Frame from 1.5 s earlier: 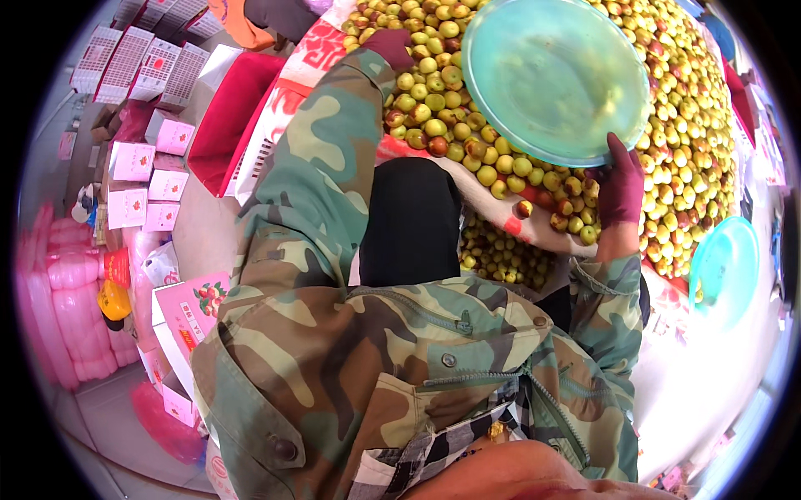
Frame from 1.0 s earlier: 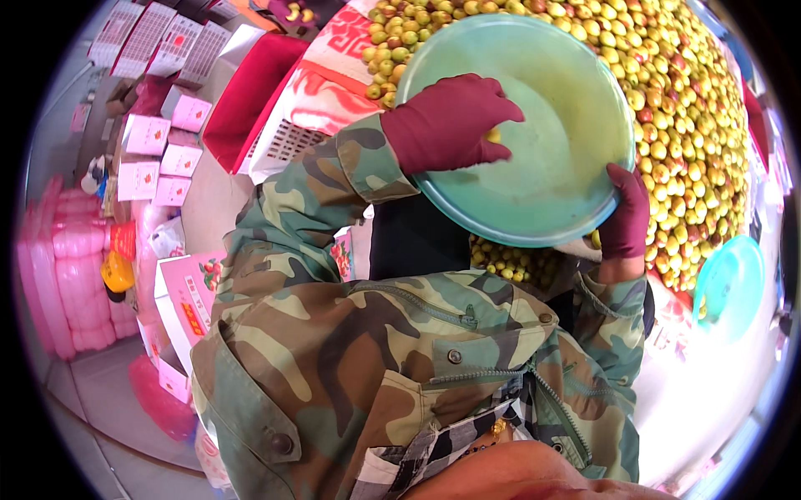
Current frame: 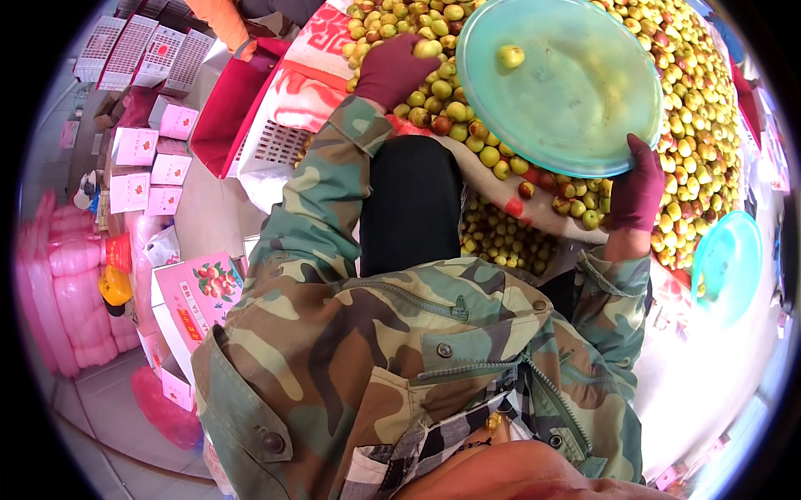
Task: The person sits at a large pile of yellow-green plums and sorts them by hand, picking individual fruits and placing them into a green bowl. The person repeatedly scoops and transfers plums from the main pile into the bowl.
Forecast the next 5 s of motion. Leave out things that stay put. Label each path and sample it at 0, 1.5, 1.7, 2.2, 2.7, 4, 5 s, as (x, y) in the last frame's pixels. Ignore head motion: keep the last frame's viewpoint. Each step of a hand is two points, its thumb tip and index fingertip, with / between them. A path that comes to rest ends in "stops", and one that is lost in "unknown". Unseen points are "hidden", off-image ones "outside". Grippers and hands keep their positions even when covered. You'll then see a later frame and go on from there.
green translucent plastic bowl: (559, 85) (621, 76) (613, 78) (606, 81) (598, 79) (596, 77) (559, 79)
red and yellow plum: (427, 49) (612, 128) stops
left hand: (446, 67)/(427, 46) outside (347, 19)/(339, 23) (387, 31)/(384, 22) (392, 42)/(394, 36) (379, 31)/(372, 20) (487, 5)/outside
right hand: (635, 138)/(625, 132) (673, 161)/(665, 149) (670, 165)/(663, 153) (666, 165)/(660, 153) (664, 162)/(657, 149) (660, 156)/(647, 145) (624, 154)/(624, 142)

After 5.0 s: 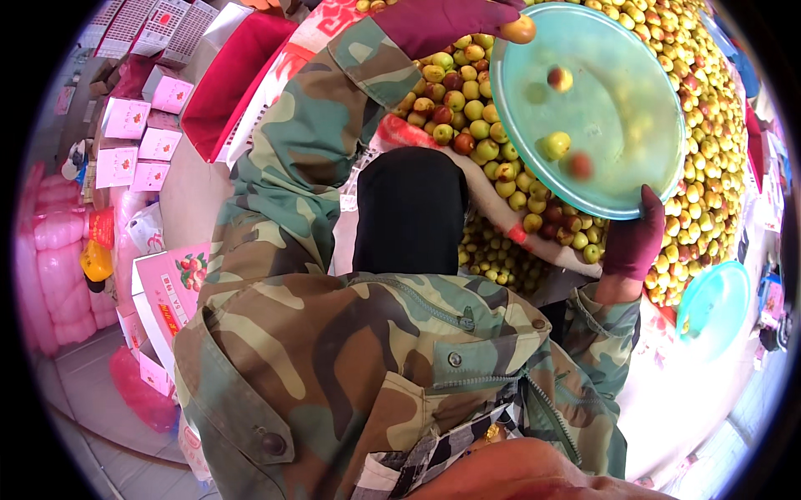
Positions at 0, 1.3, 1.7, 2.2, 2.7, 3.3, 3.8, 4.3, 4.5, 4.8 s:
green translucent plastic bowl: (588, 110) (620, 115) (659, 132) (499, 31) (365, 36) (339, 46) (374, 33) stops
yellow plum with brown patches: (559, 79) (632, 170) (632, 170) (632, 170) hidden hidden hidden hidden hidden hidden
orange-yellow plum: (519, 29) (611, 140) (611, 140) (611, 140) hidden hidden hidden hidden hidden hidden
left hand: (543, 26)/(547, 9) (481, 24)/(471, 16) (527, 12)/(529, 6) (456, 64)/(444, 49) (468, 77)/(465, 60) (344, 96)/(334, 76) (368, 86)/(360, 78) (382, 119)/(393, 81) (474, 187)/(512, 156) (519, 221)/(562, 217)
right hand: (638, 199)/(640, 186) (655, 203)/(664, 194) (677, 207)/(685, 196) (577, 64)/(568, 55) (426, 38)/(422, 45) (416, 52)/(409, 57) (436, 46)/(437, 52) (521, 201)/(523, 159) (566, 261)/(561, 222) (596, 222)/(583, 197)

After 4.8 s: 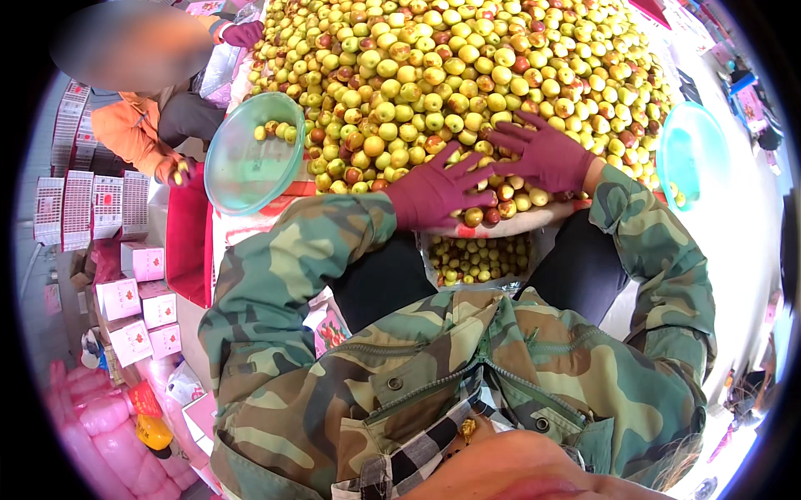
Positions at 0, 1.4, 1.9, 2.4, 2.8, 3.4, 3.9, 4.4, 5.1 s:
small yellow plum: hidden hidden hidden hidden hidden hidden (238, 151) (227, 182) (227, 182)
left hand: (458, 222)/(490, 193) (508, 164)/(512, 156) (494, 109)/(494, 102) (397, 66)/(407, 67) (405, 73)/(406, 66) (406, 74)/(415, 68) (262, 129)/(269, 122) (530, 117)/(517, 90) (521, 116)/(516, 100)
right hand: (522, 174)/(494, 164) (517, 117)/(505, 98) (441, 46)/(428, 37) (392, 33)/(390, 21) (445, 30)/(431, 20) (421, 39)/(396, 38) (404, 39)/(385, 35) (333, 71)/(334, 62) (385, 73)/(373, 68)

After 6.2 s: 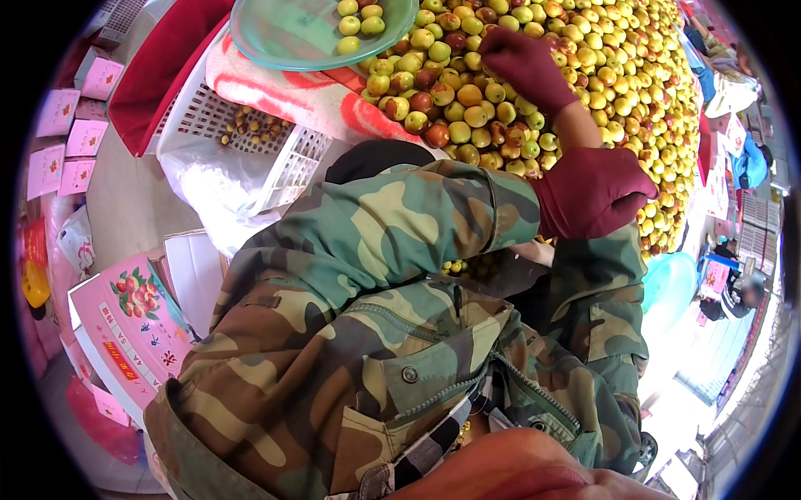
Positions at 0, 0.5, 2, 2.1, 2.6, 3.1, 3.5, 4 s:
left hand: (641, 203)/(650, 198) (651, 218)/(661, 217) (643, 274)/(650, 272) (646, 264)/(653, 262) (580, 17)/(573, 4) outside outside (491, 15)/(488, 18)
right hand: (486, 62)/(485, 45) (453, 19)/(454, 23) outside (437, 28)/(435, 6) (511, 92)/(503, 69) (442, 117)/(449, 114) (472, 85)/(473, 73) (523, 112)/(517, 91)

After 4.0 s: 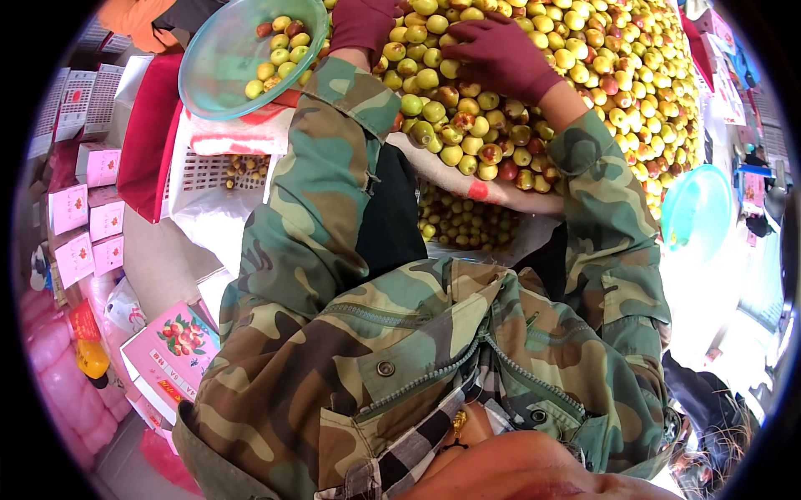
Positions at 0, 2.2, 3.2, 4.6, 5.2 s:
left hand: outside outside (495, 37)/(494, 33) (513, 42)/(505, 21) outside
right hand: (468, 66)/(452, 48) (416, 60)/(415, 52) (571, 64)/(571, 29) (543, 62)/(541, 60) (467, 87)/(464, 87)

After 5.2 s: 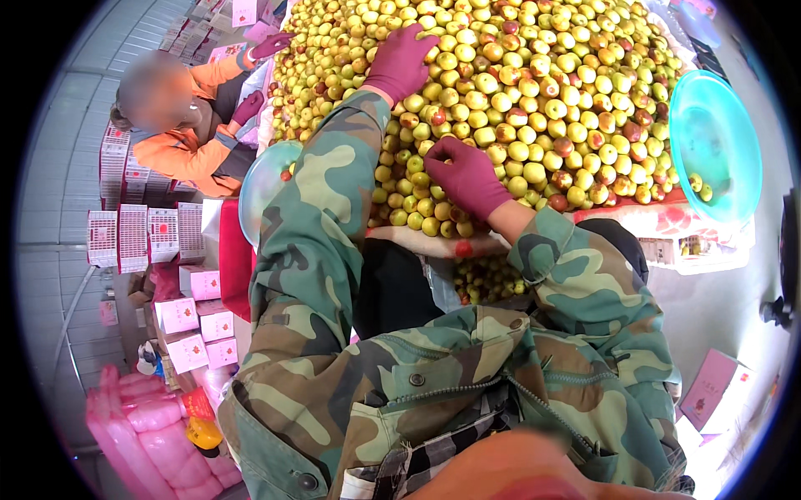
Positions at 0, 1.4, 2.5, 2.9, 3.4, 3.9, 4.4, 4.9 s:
yellow plum: hidden (455, 20) (270, 204) hidden hidden hidden hidden hidden
yellow plum: hidden hidden hidden hidden hidden hidden (545, 28) (302, 121)
left hand: (426, 63)/(434, 42) (443, 36)/(448, 19) (277, 204)/(264, 197) (402, 39)/(398, 22) (411, 35)/(422, 26) (507, 12)/(514, 4) (534, 33)/(545, 22) (304, 126)/(302, 108)
right hand: (426, 164)/(431, 163) (411, 195)/(412, 190) (435, 156)/(438, 157) (431, 178)/(432, 176) (422, 182)/(425, 181) (407, 209)/(407, 192) (421, 186)/(418, 174) (492, 97)/(475, 85)

